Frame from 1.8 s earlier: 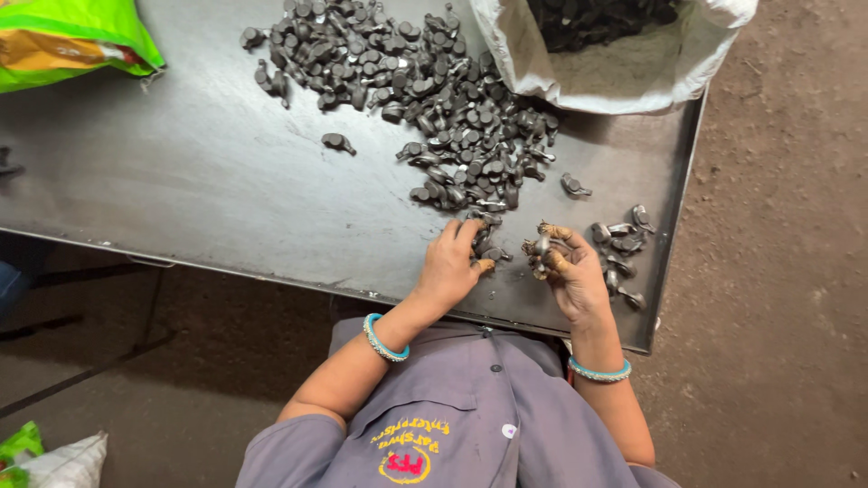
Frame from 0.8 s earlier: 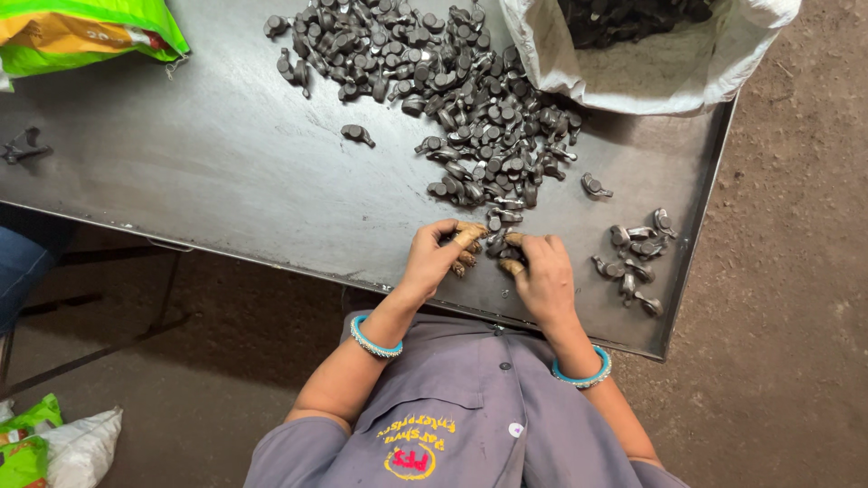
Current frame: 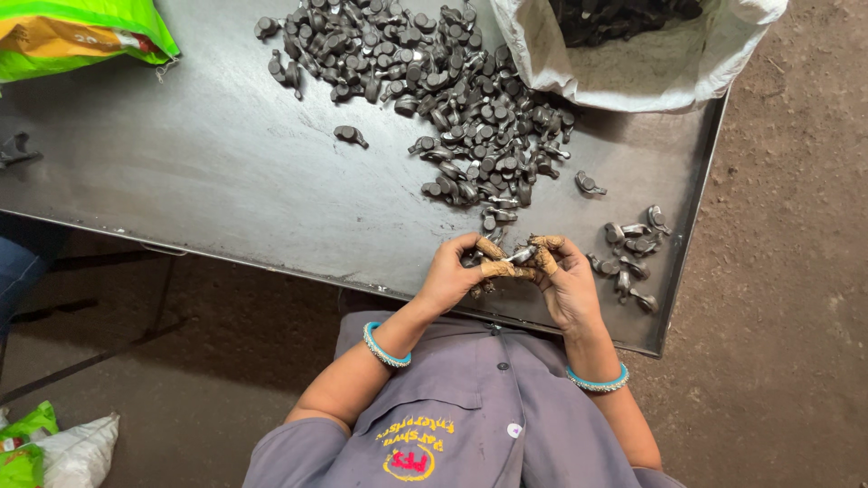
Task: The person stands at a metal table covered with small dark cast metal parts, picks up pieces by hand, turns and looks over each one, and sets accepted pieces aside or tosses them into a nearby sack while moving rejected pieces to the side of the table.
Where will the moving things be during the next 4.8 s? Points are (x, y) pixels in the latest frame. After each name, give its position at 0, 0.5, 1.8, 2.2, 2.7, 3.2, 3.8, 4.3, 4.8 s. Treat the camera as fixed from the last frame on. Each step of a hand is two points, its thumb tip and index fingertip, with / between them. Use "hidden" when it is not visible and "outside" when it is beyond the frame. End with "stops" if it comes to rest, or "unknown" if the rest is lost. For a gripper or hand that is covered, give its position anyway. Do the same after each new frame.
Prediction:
small dark cast metal part: (522, 253) (575, 256) hidden hidden hidden hidden hidden hidden hidden
handful of dark metal parts: (472, 258) (471, 253) (473, 248) (471, 249) (470, 246) (457, 253) (465, 261) (452, 246) (471, 255)
small dark cast metal part: hidden hidden (506, 202) (529, 229) (554, 237) hidden hidden hidden hidden
small dark cast metal part: hidden hidden hidden hidden (512, 235) (506, 235) (544, 230) hidden hidden
small dark cast metal part: hidden hidden (506, 254) (506, 254) (506, 254) (506, 254) (506, 254) (501, 252) (525, 256)
left hand: (502, 266)/(500, 258) (504, 263)/(496, 246) (494, 262)/(482, 226) (490, 262)/(478, 231) (495, 244)/(494, 233) (459, 221)/(478, 238) (468, 226)/(488, 245) (465, 229)/(476, 226) (503, 256)/(503, 254)
right hand: (544, 251)/(540, 243) (552, 260)/(560, 246) (508, 226)/(509, 186) (529, 237)/(541, 212) (567, 236)/(560, 218) (523, 244)/(512, 221) (555, 237)/(543, 221) (504, 271)/(502, 241) (537, 264)/(543, 240)

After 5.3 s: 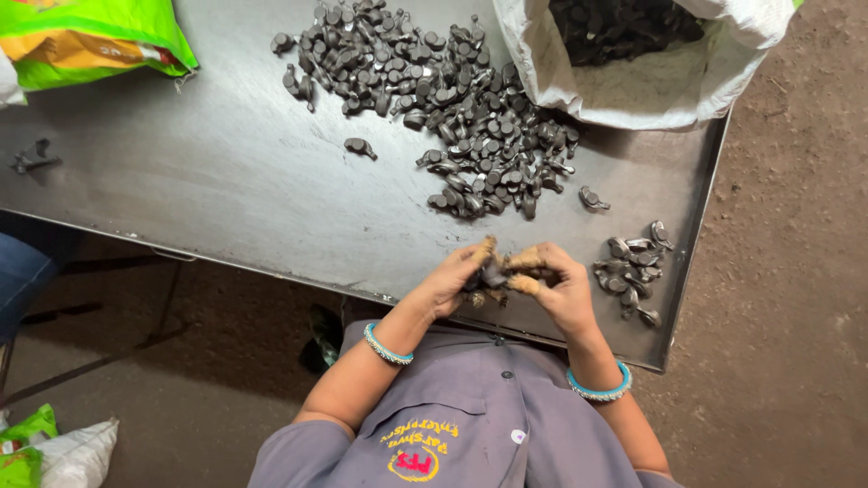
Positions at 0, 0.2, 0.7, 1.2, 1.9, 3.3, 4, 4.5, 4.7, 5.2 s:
handful of dark metal parts: (481, 278) (465, 248) (422, 211) (465, 249) (451, 265) (467, 280) (504, 255) hidden hidden hidden
small dark cast metal part: (529, 206) (534, 209) (545, 233) (546, 255) hidden hidden hidden hidden hidden hidden
small dark cast metal part: hidden hidden hidden (507, 235) (522, 242) (547, 246) hidden hidden hidden hidden
small dark cast metal part: hidden hidden hidden hidden hidden (516, 264) (512, 260) (508, 258) (503, 254) (541, 259)
left hand: (488, 244)/(500, 259) (475, 232)/(481, 233) (442, 217)/(435, 189) (495, 256)/(487, 236) (453, 237)/(464, 238) (479, 258)/(489, 251) (516, 223)/(525, 238) (571, 119)/(560, 84) (485, 171)/(473, 133) (472, 231)/(478, 178)
right hand: (514, 280)/(515, 262) (519, 222)/(541, 199) (552, 244)/(557, 217) (557, 262)/(554, 240) (517, 247)/(521, 232) (562, 255)/(561, 242) (549, 263)/(559, 241) (504, 274)/(509, 248) (513, 271)/(507, 254) (550, 272)/(558, 247)

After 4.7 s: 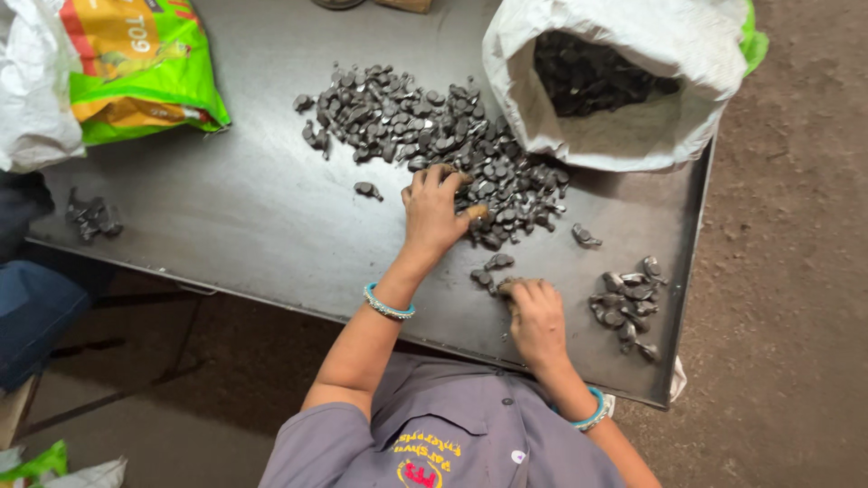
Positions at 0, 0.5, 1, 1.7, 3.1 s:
small dark cast metal part: (503, 289) (540, 294) (526, 301) hidden hidden
left hand: (484, 211)/(471, 176) (473, 267)/(478, 217) (512, 314)/(510, 290) (470, 287)/(465, 276) (459, 283)/(466, 283)
right hand: (513, 305)/(507, 289) (548, 306)/(556, 282) (541, 306)/(542, 288) (519, 287)/(513, 266) (513, 278)/(515, 265)

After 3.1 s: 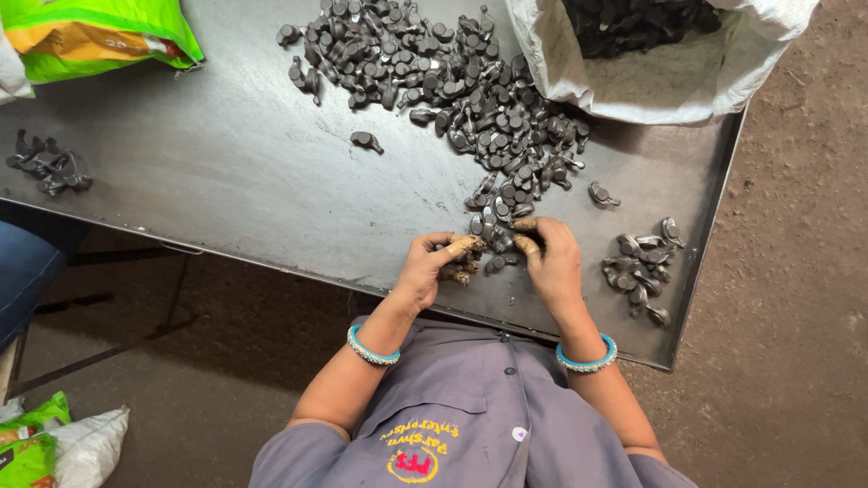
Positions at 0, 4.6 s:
left hand: (464, 244)/(471, 243) (407, 112)/(389, 93)
right hand: (521, 239)/(524, 225) (580, 256)/(593, 238)

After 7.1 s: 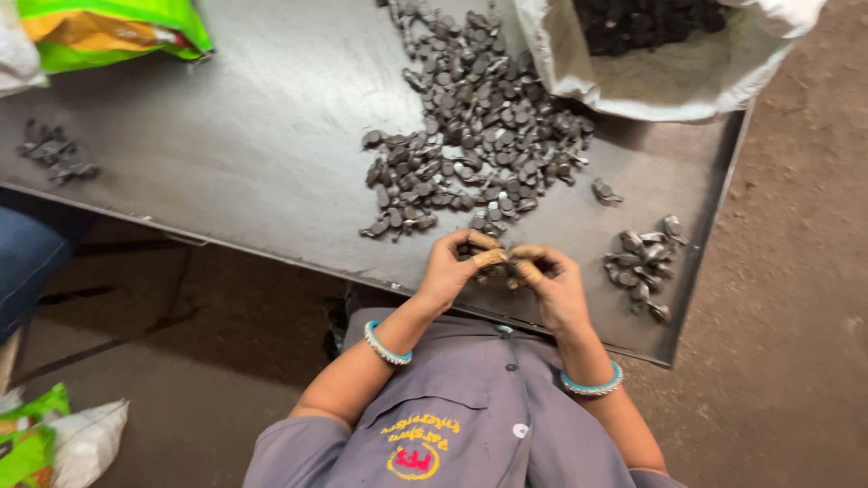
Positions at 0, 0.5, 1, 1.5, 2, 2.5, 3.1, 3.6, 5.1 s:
small dark cast metal part: (510, 263) (661, 255) hidden hidden hidden hidden hidden hidden hidden
small dark cast metal part: hidden hidden (527, 224) (536, 246) (526, 243) (516, 242) (515, 257) (617, 269) hidden
left hand: (498, 254)/(498, 246) (482, 256)/(478, 212) (484, 258)/(482, 223) (506, 247)/(497, 212) (492, 251)/(480, 209) (497, 256)/(493, 222) (493, 264)/(489, 249) (502, 256)/(497, 229) (485, 251)/(489, 218)
right hand: (522, 264)/(519, 252) (642, 251)/(661, 243) (529, 236)/(525, 218) (533, 256)/(537, 241) (520, 253)/(525, 235) (523, 256)/(536, 225) (514, 266)/(524, 242) (609, 269)/(617, 256) (537, 263)/(549, 233)

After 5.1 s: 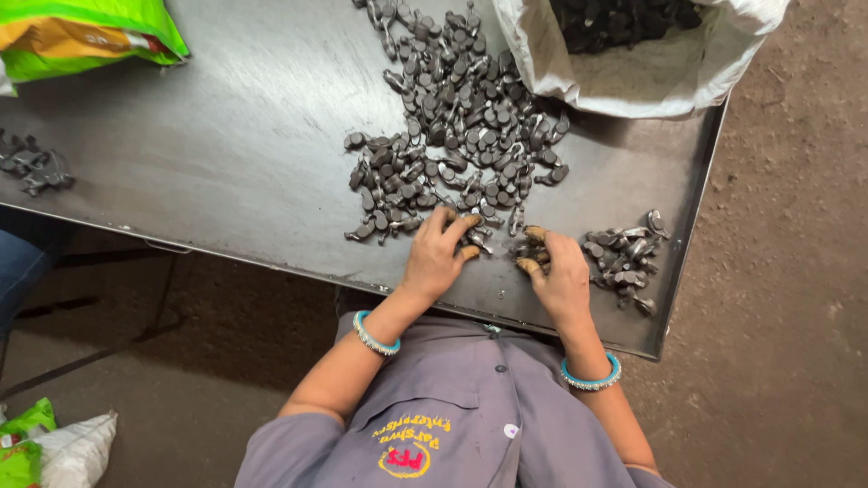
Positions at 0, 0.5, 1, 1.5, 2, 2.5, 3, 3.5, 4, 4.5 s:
handful of dark metal parts: (469, 236) (472, 230) (463, 262) (442, 242) (461, 251) (442, 244) (470, 252) (466, 253) (449, 257) (451, 258)
small dark cast metal part: hidden hidden (515, 221) (523, 251) (523, 255) hidden hidden hidden hidden hidden
small dark cast metal part: hidden hidden hidden hidden hidden (514, 249) (548, 257) hidden hidden hidden
small dark cast metal part: hidden hidden hidden hidden hidden hidden hidden (521, 218) (526, 241) (529, 243)
left hand: (473, 251)/(474, 218) (478, 244)/(474, 215) (468, 229)/(481, 235) (464, 239)/(456, 221) (472, 238)/(482, 239) (458, 238)/(465, 225) (490, 246)/(498, 238) (463, 222)/(491, 236) (446, 225)/(470, 237) (449, 226)/(472, 238)
right hand: (524, 261)/(535, 231) (525, 262)/(536, 242) (520, 239)/(513, 214) (526, 258)/(532, 239) (537, 255)/(525, 242) (510, 258)/(512, 239) (559, 249)/(546, 242) (519, 232)/(520, 211) (529, 252)/(536, 230) (540, 249)/(547, 235)

